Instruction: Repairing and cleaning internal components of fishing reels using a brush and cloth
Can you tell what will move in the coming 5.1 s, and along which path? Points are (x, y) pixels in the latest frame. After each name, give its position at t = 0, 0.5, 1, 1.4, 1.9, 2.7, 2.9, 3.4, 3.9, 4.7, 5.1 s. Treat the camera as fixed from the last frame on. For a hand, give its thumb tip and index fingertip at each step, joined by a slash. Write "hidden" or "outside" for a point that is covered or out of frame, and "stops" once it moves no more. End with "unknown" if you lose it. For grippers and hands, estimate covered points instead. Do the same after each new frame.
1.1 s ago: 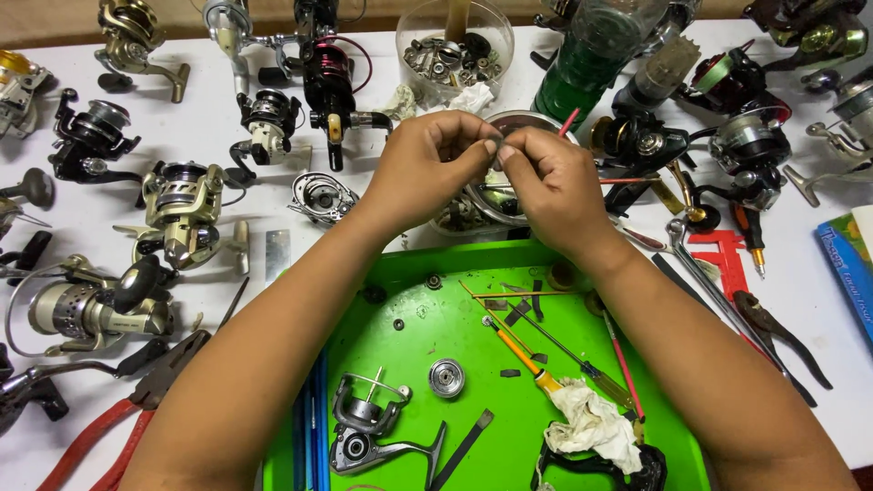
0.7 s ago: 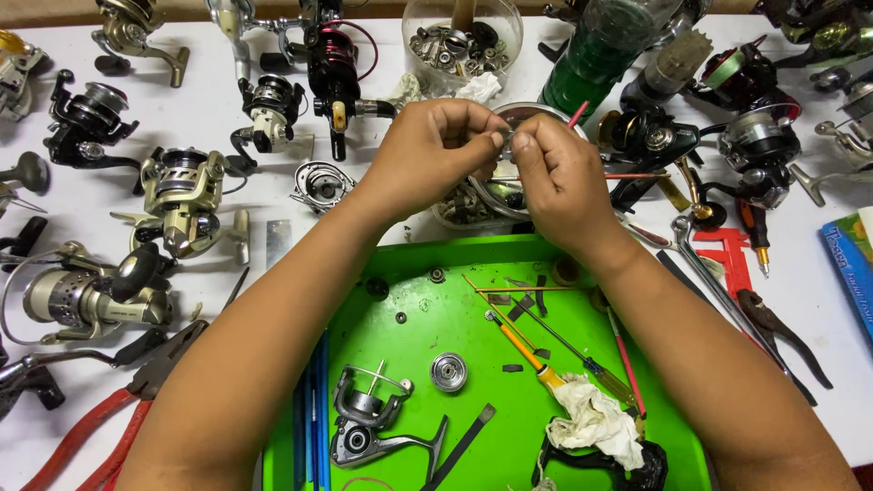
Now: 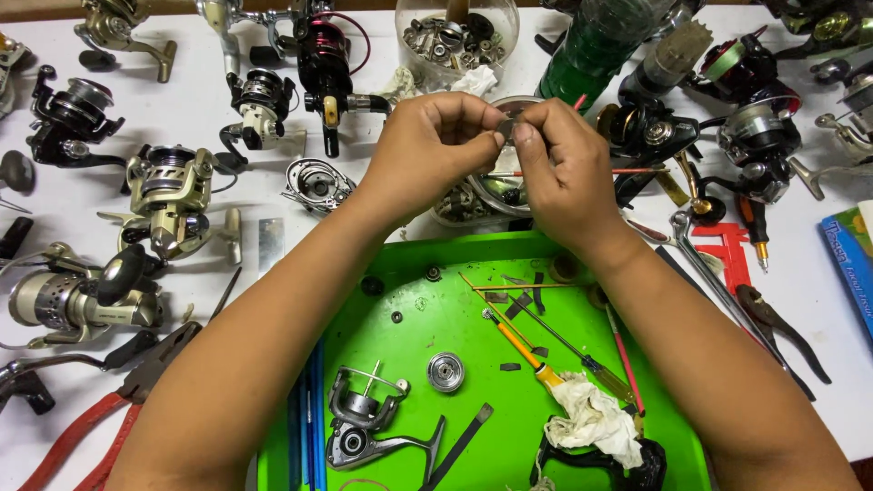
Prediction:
small round metal washer: (506, 131) (505, 138) (505, 132) (502, 123) (510, 124) (504, 131) (506, 138) (544, 90) (598, 126) (507, 197) (460, 200)
small dark sandpaper scrap: (501, 132) (500, 140) (501, 136) (494, 125) (481, 98) (498, 135) (500, 140) (509, 150) hidden hidden hidden
left hand: (501, 139)/(503, 125) (501, 149)/(502, 138) (500, 139)/(502, 142) (495, 123)/(494, 132) (479, 100)/(474, 110) (495, 132)/(497, 138) (506, 149)/(500, 143) (510, 153)/(513, 143) (542, 320)/(555, 313) (507, 200)/(506, 209) (465, 214)/(466, 193)
right hand: (526, 119)/(515, 139) (525, 128)/(515, 148) (523, 122)/(514, 148) (512, 124)/(512, 134) (521, 121)/(522, 144) (517, 122)/(507, 138) (522, 119)/(513, 138) (551, 87)/(556, 86) (605, 115)/(592, 128) (577, 224)/(559, 215) (552, 290)/(547, 278)

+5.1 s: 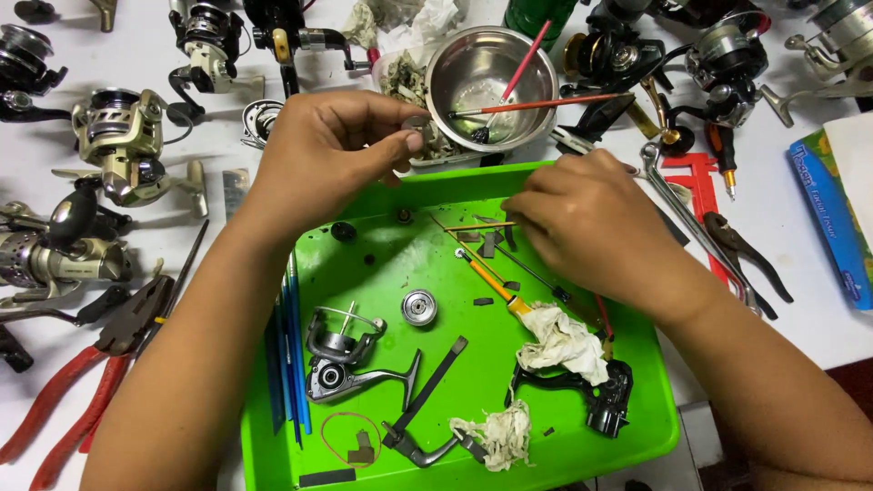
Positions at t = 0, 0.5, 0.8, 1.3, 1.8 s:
thin yellow wooden stick: (464, 245) (464, 245) (464, 246) (475, 230) (529, 84)
left hand: (421, 142)/(423, 121) (412, 141)/(420, 111) (411, 142)/(417, 112) (406, 141)/(408, 109) (410, 137)/(418, 117)
right hand: (517, 222)/(512, 210) (478, 245)/(498, 245) (473, 257)/(499, 254) (506, 258)/(488, 246) (506, 105)/(505, 78)

